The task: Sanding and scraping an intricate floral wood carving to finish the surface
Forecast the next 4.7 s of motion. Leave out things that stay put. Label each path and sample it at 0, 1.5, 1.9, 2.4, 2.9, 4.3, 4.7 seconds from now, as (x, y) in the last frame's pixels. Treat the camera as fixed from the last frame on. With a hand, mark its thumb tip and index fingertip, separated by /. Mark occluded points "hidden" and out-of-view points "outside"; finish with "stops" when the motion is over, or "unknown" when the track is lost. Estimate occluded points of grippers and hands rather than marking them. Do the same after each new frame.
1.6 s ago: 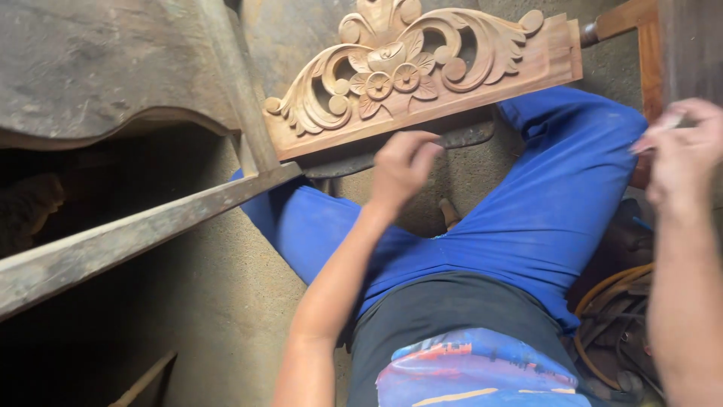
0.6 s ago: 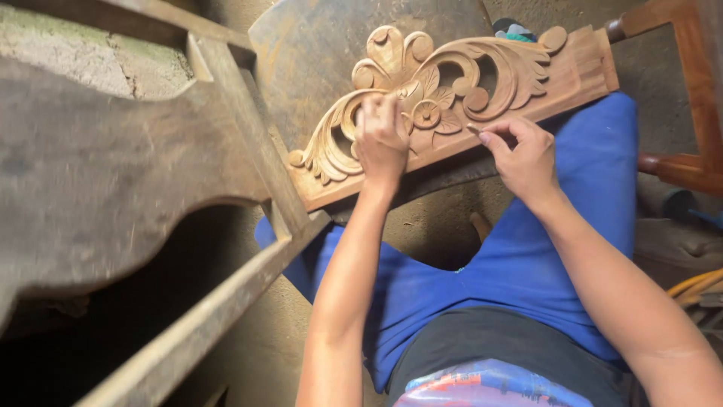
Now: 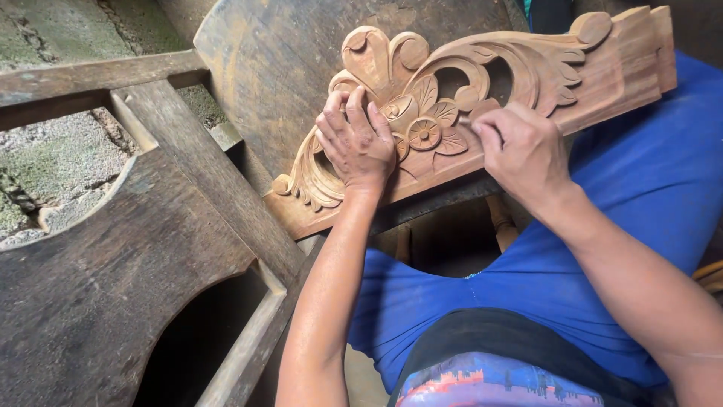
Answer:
small folded sandpaper strip: (467, 122) (462, 125) (458, 124) (507, 113) (463, 112) hidden hidden
left hand: (370, 107)/(361, 90) (367, 106)/(358, 92) (366, 105)/(358, 90) (338, 90)/(339, 75) outside (358, 107)/(332, 86) (359, 109)/(331, 87)
right hand: (475, 125)/(474, 129) (473, 131)/(473, 130) (466, 129)/(465, 128) (519, 112)/(516, 104) (476, 116)/(476, 118) (455, 133)/(448, 136) (453, 130)/(455, 139)

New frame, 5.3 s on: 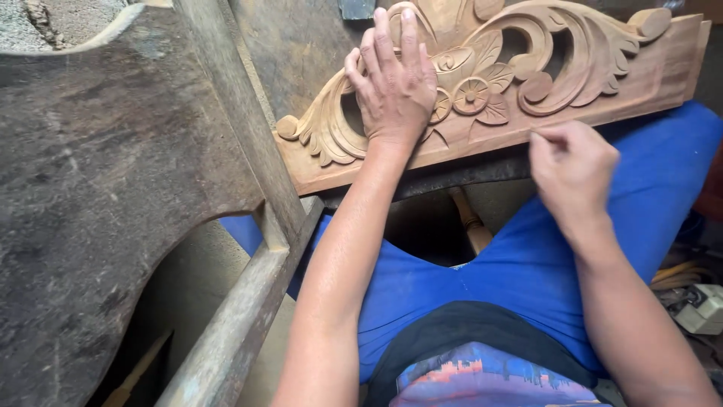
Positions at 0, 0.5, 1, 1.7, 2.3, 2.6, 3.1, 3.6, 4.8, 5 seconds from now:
small folded sandpaper strip: (535, 133) (602, 122) (516, 100) (519, 106) (521, 112) (526, 111) (534, 109) (523, 124) hidden hidden
yellow and gray sandpaper sheet: (357, 9) (357, 9) (357, 9) (357, 9) (357, 9) (357, 9) (357, 9) (357, 9) (436, 17) (487, 160)
left hand: (418, 49)/(404, 12) (420, 55)/(411, 22) (418, 57)/(409, 22) (415, 67)/(407, 26) (415, 62)/(408, 26) (410, 27)/(389, 11) (441, 32)/(417, 6) (434, 33)/(412, 10) (414, 60)/(413, 40) (468, 183)/(461, 195)
right hand: (539, 126)/(537, 128) (605, 125)/(605, 122) (530, 106)/(530, 111) (528, 103)/(536, 130) (538, 116)/(544, 125) (702, 116)/(705, 121) (539, 113)/(543, 114) (529, 121)/(531, 131) unknown

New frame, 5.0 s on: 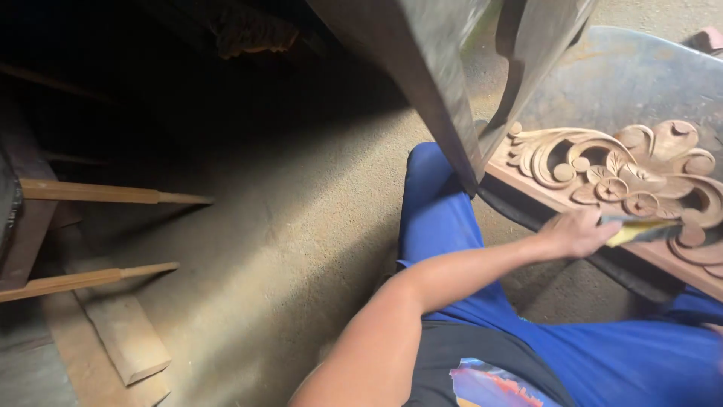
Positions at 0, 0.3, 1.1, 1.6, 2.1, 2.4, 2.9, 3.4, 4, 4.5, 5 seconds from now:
yellow and gray sandpaper sheet: (639, 230) (559, 311) (641, 307) (646, 297) (650, 288) (694, 282) (710, 235) (637, 232) (715, 215) (648, 229) (689, 236)
left hand: (620, 226)/(596, 239) (549, 306)/(525, 313) outside outside (485, 338)/(493, 336) (562, 206)/(559, 202) (630, 154)/(624, 131) stops

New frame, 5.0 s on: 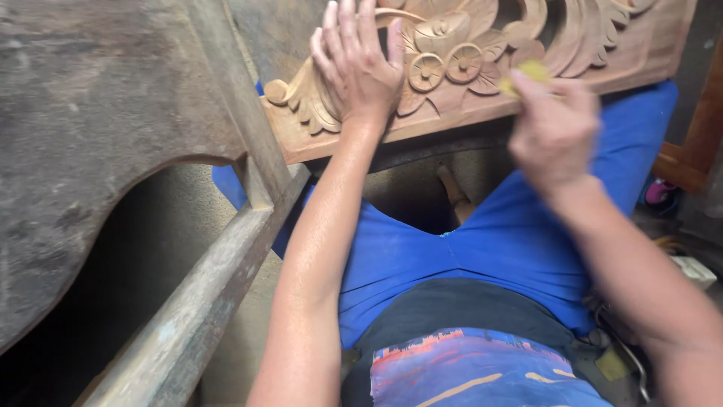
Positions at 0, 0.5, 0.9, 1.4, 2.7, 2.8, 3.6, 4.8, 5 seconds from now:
yellow and gray sandpaper sheet: (525, 77) (463, 125) (592, 66) (456, 115) (502, 127) (516, 146) (498, 228) (376, 12) (359, 25)
left hand: (395, 21)/outside (396, 24)/outside (393, 22)/outside (394, 21)/outside (395, 31)/outside (398, 44)/(367, 3) (481, 222)/(482, 217) (287, 8)/(298, 25) (285, 14)/(299, 26)
right hand: (528, 103)/(507, 80) (509, 125)/(481, 117) (591, 102)/(579, 77) (480, 132)/(475, 108) (523, 151)/(506, 125) (536, 161)/(525, 143) (485, 219)/(483, 201) (392, 7)/outside (366, 11)/(376, 1)

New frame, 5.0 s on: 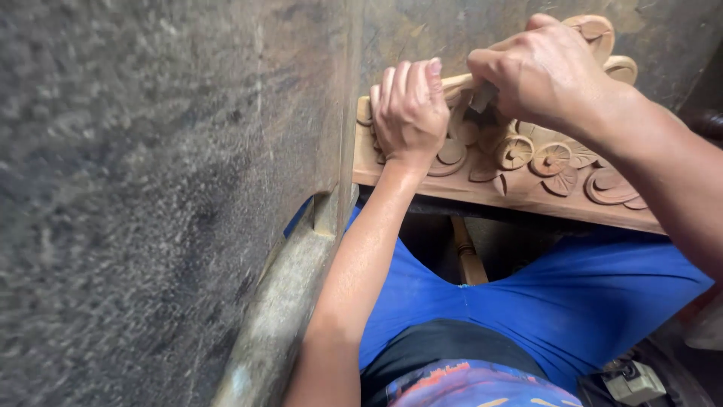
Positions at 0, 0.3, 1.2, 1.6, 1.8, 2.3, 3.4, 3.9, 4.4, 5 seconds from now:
yellow and gray sandpaper sheet: (482, 97) (499, 96) (536, 68) (517, 91) (563, 92) (544, 110) (534, 127) (536, 112) (535, 107) (538, 122)
left hand: (433, 71)/(431, 78) (429, 73)/(430, 79) (426, 80)/(429, 80) (433, 77)/(434, 80) (436, 79)/(436, 81) (443, 78)/(441, 81) (558, 156)/(534, 126) (540, 131)/(530, 120) (544, 130)/(535, 128) (528, 134)/(535, 114)
right hand: (495, 87)/(512, 86) (513, 85)/(511, 85) (526, 87)/(533, 81) (523, 91)/(523, 88) (557, 96)/(557, 86) (546, 123)/(566, 110) (678, 118)/(700, 119) (674, 117)/(698, 114) (666, 117)/(688, 113) (671, 117)/(691, 116)

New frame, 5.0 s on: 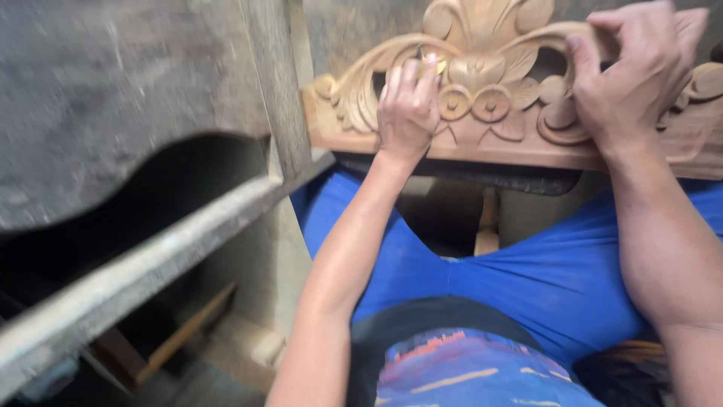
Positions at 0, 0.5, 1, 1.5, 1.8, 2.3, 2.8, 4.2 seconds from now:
yellow and gray sandpaper sheet: (438, 67) (446, 85) (450, 59) (447, 78) (457, 89) (457, 81) (410, 34) (471, 253)
left hand: (432, 79)/(432, 60) (427, 79)/(426, 63) (438, 60)/(428, 72) (438, 69)/(426, 84) (439, 69)/(428, 84) (438, 66)/(428, 82) (380, 13)/(382, 25) (478, 6)/outside
right hand: (577, 37)/(598, 31) (575, 35)/(596, 26) (574, 38)/(597, 33) (568, 40)/(595, 35) (567, 39)/(597, 30) (566, 39)/(597, 30) (566, 42)/(600, 28) (474, 237)/(476, 239)

